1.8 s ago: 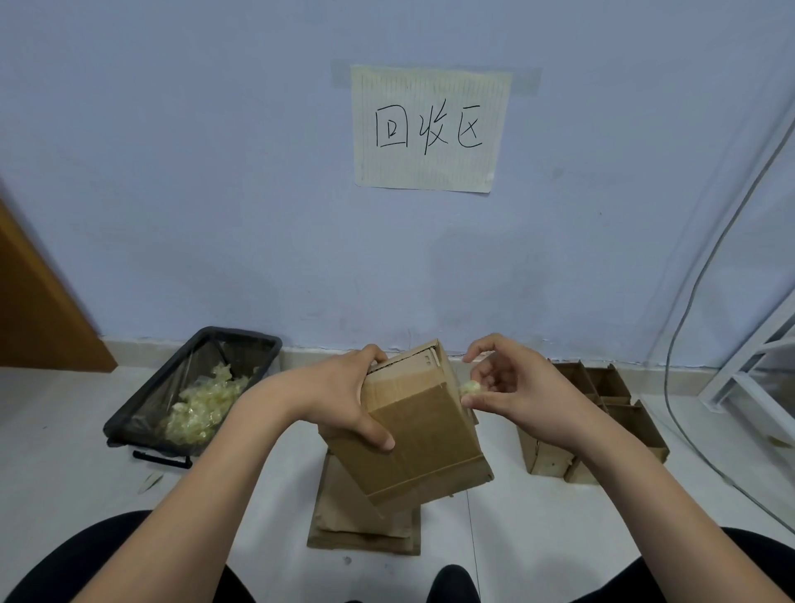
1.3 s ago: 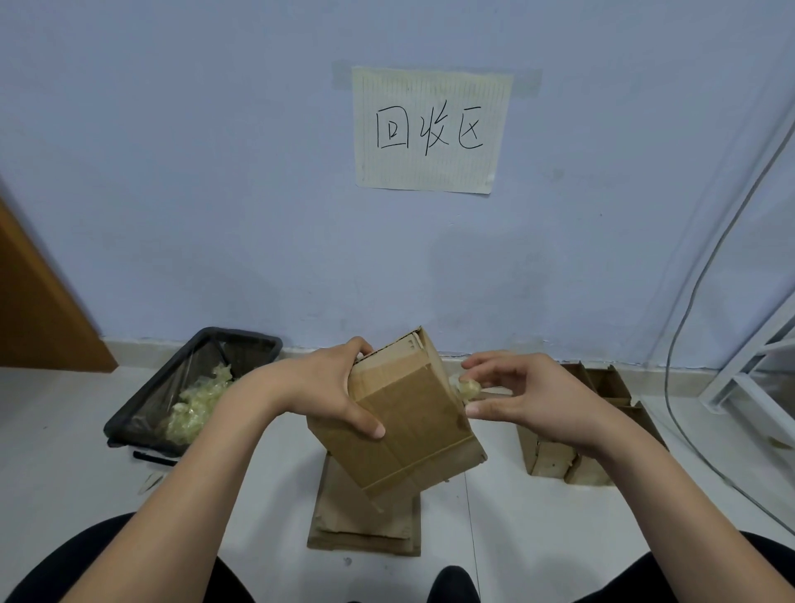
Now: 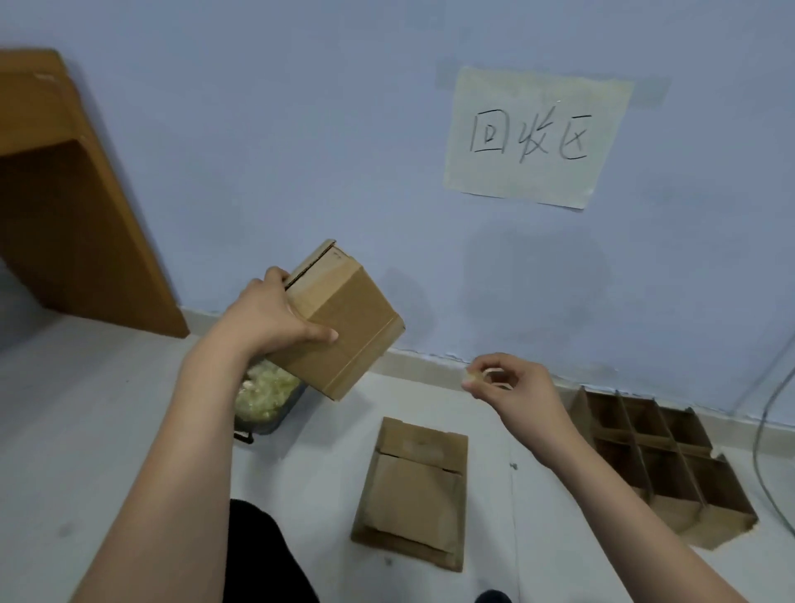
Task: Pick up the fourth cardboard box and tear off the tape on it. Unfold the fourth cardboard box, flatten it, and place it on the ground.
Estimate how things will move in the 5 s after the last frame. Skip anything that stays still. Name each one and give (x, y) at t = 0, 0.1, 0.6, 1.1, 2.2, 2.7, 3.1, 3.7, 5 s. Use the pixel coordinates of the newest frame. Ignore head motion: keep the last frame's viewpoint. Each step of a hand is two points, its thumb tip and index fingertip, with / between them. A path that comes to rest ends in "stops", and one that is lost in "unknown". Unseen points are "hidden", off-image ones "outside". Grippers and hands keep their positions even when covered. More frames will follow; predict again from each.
brown cardboard box: (338, 321) (314, 320) (169, 320) (181, 330) (325, 319) (506, 426) (513, 415) (501, 404) (480, 361)
crumpled wad of clear tape: (470, 377) (419, 368) (291, 383) (286, 383) hidden hidden hidden hidden hidden
left hand: (338, 334)/(291, 277) (314, 329)/(265, 282) (188, 323)/(103, 323) (192, 334)/(114, 330) (325, 346)/(283, 302) (518, 478)/(482, 392) (506, 451)/(491, 388) (476, 414)/(435, 336) (444, 364)/(457, 360)
right hand: (464, 383)/(469, 378) (418, 368)/(420, 362) (295, 384)/(299, 376) (292, 384)/(289, 389) (335, 295)/(375, 306) (504, 412)/(516, 390) (502, 427)/(536, 374) (558, 398)/(537, 375) (535, 401)/(576, 366)

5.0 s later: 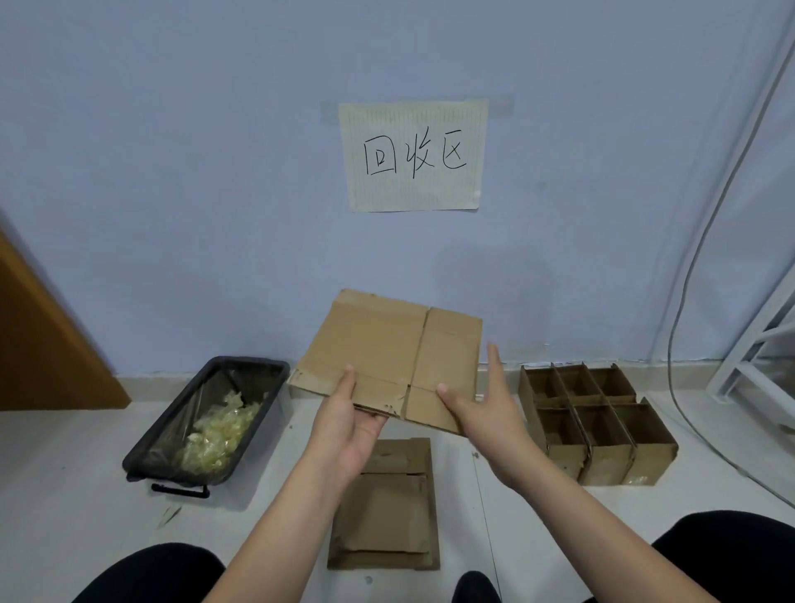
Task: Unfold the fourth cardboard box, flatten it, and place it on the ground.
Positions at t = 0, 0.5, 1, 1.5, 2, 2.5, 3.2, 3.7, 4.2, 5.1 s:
brown cardboard box: (390, 358) (402, 415) (409, 416) (445, 460) (471, 475) (473, 461) (386, 484) (384, 491) (389, 529) hidden
flattened cardboard box: (385, 497) (385, 497) (385, 497) (376, 495) (384, 495) (371, 461) (315, 434) (330, 442) (373, 460) (382, 495)
left hand: (358, 368)/(372, 362) (385, 412)/(364, 367) (371, 413)/(374, 417) (358, 505)/(343, 504) (365, 502)/(339, 502) (342, 476)/(340, 478) (313, 465)/(318, 464) (324, 473)/(330, 473) (344, 477)/(343, 474) (340, 513)/(336, 487)
right hand: (439, 382)/(473, 344) (453, 391)/(454, 387) (444, 408)/(439, 412) (475, 464)/(474, 468) (498, 484)/(500, 491) (500, 472)/(500, 477) (415, 477)/(413, 484) (408, 493)/(419, 508) (430, 444)/(413, 461) (422, 505)/(428, 509)

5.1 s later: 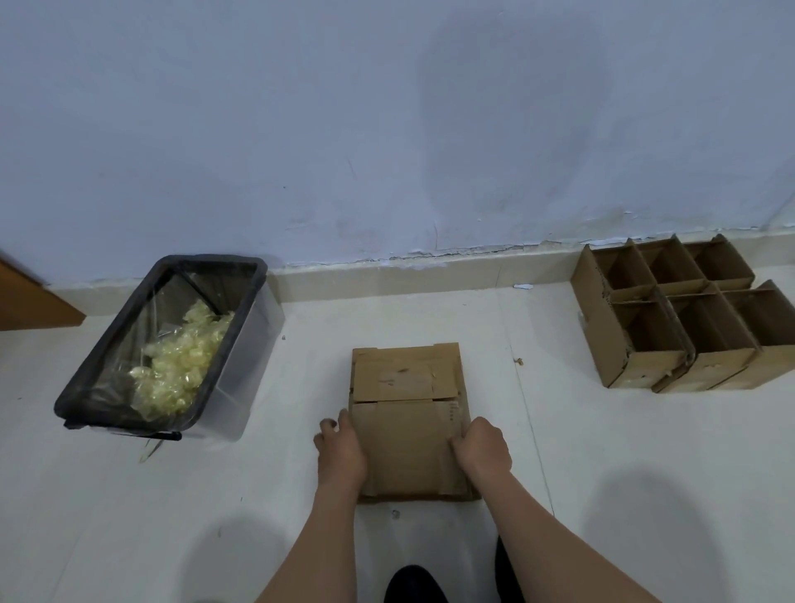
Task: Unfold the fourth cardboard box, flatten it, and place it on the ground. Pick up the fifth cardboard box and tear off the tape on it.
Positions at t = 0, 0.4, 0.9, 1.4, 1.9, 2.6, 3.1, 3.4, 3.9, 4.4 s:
flattened cardboard box: (405, 426) (417, 439) stops
brown cardboard box: (642, 341) (642, 341) (642, 341) (636, 335) (620, 383) (465, 336) (507, 353) (538, 361) (536, 372) (545, 374)
left hand: (352, 446)/(345, 414) (431, 380)/(420, 363) (610, 346)/(600, 315) (624, 388)/(644, 347) (599, 335)/(607, 344) (434, 336)/(440, 332) (547, 354)/(538, 335) (596, 366)/(581, 335) (613, 375)/(604, 339) (630, 388)/(624, 341)
right hand: (456, 432)/(465, 438) (523, 370)/(532, 364) (663, 339)/(657, 307) (655, 376)/(652, 357) (632, 333)/(623, 326) (545, 410)/(612, 215) (546, 431)/(594, 236) (678, 335)/(706, 208) (615, 355)/(663, 236) (640, 345)/(662, 247)

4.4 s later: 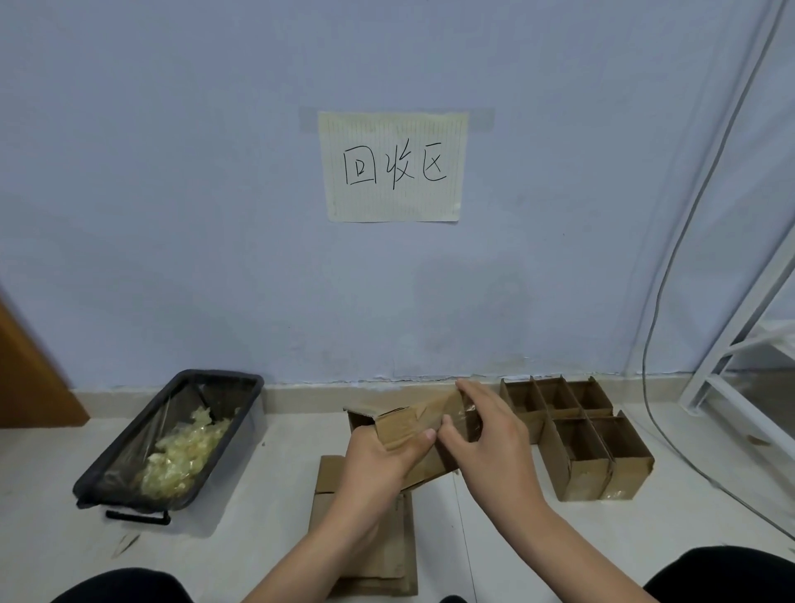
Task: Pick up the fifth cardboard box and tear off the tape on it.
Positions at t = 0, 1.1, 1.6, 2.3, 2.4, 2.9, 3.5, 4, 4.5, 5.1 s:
brown cardboard box: (416, 433) (416, 431) (409, 423) (406, 423) (407, 427) (406, 430) (408, 433) (403, 425) (404, 436) (397, 436)
left hand: (432, 428)/(435, 411) (421, 420)/(424, 410) (409, 415)/(412, 405) (405, 414)/(408, 407) (409, 417)/(412, 410) (408, 421)/(411, 412) (408, 420)/(409, 414) (408, 412)/(405, 420) (410, 425)/(415, 422) (407, 412)/(395, 430)
right hand: (445, 415)/(457, 377) (442, 410)/(453, 392) (430, 436)/(443, 375) (426, 433)/(436, 388) (432, 433)/(437, 390) (430, 437)/(436, 392) (447, 422)/(443, 398) (432, 429)/(442, 429) (442, 432)/(449, 444) (428, 418)/(434, 421)

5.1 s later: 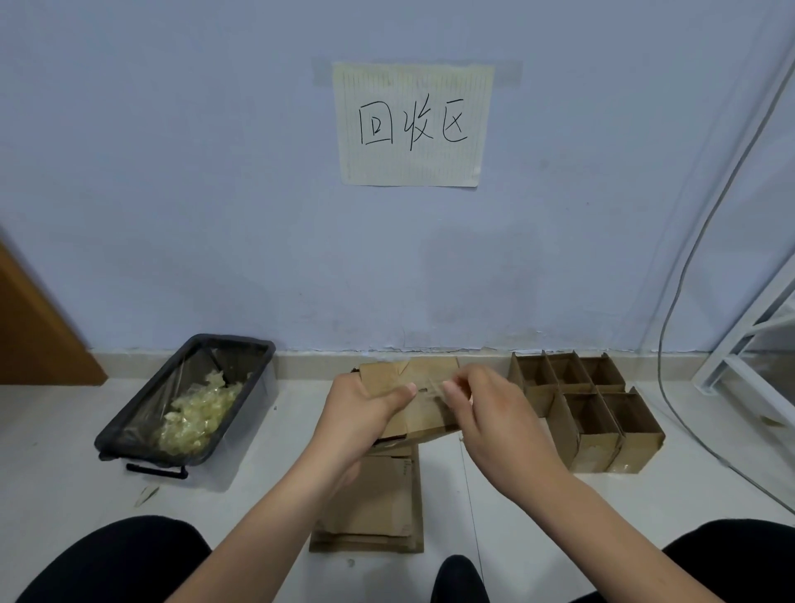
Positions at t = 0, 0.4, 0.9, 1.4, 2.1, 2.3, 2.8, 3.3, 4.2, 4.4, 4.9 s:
brown cardboard box: (412, 400) (418, 405) (431, 418) (432, 446) (444, 446) (444, 444) (432, 445) (439, 447) (426, 444) stops
strip of clear tape: hidden hidden hidden (473, 396) (470, 390) (469, 391) (455, 388) (461, 390) (444, 395) (451, 401) (452, 397)
left hand: (424, 376)/(410, 395) (419, 390)/(418, 392) (451, 430)/(427, 343) (453, 454)/(449, 380) (457, 443)/(446, 383) (454, 441)/(443, 382) (444, 437)/(446, 389) (445, 437)/(447, 390) (439, 440)/(442, 392) stops
right hand: (445, 383)/(451, 387) (458, 384)/(461, 397) (476, 387)/(449, 371) (494, 386)/(465, 381) (499, 384)/(471, 380) (504, 380)/(476, 377) (464, 389)/(461, 392) (475, 377)/(464, 384) (452, 392)/(447, 379) (450, 400)/(467, 401) (455, 381)/(443, 390)

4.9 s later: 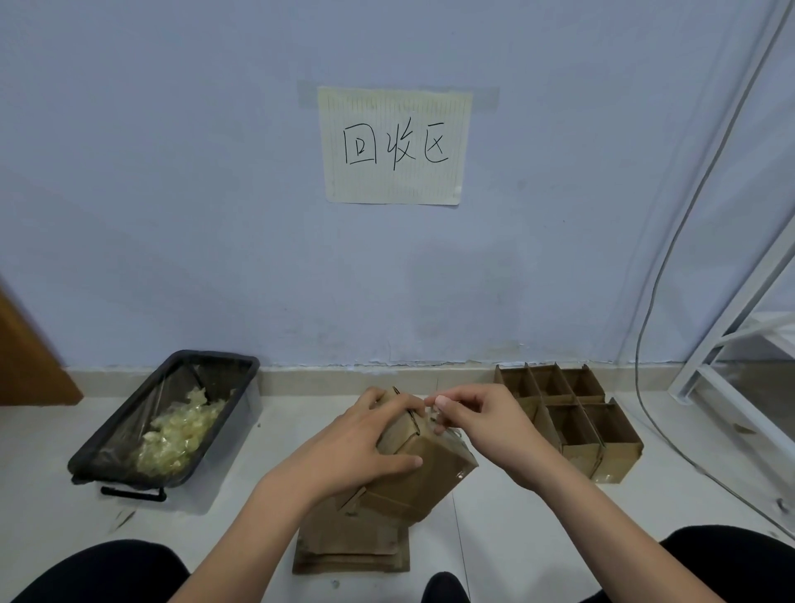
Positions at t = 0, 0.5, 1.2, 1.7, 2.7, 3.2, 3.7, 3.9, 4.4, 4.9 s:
brown cardboard box: (411, 463) (410, 468) (404, 471) (420, 475) (418, 466) (412, 472) (415, 471) (388, 452) (392, 459) (394, 460)
strip of clear tape: (434, 412) (433, 419) (435, 430) (439, 427) (437, 432) (436, 452) (425, 429) (447, 395) (444, 402) (446, 417)
left hand: (425, 458)/(429, 407) (423, 464)/(429, 415) (421, 474)/(430, 425) (421, 472)/(425, 421) (401, 485)/(422, 411) (394, 494)/(410, 407) (418, 488)/(407, 400) (385, 475)/(372, 396) (386, 482)/(376, 406) (386, 482)/(375, 404)
right hand: (437, 395)/(425, 405) (438, 415)/(430, 397) (443, 426)/(417, 419) (439, 428)/(438, 425) (431, 432)/(424, 410) (437, 447)/(433, 437) (425, 426)/(421, 430) (452, 386)/(454, 388) (450, 399)/(444, 398) (452, 415)/(448, 415)

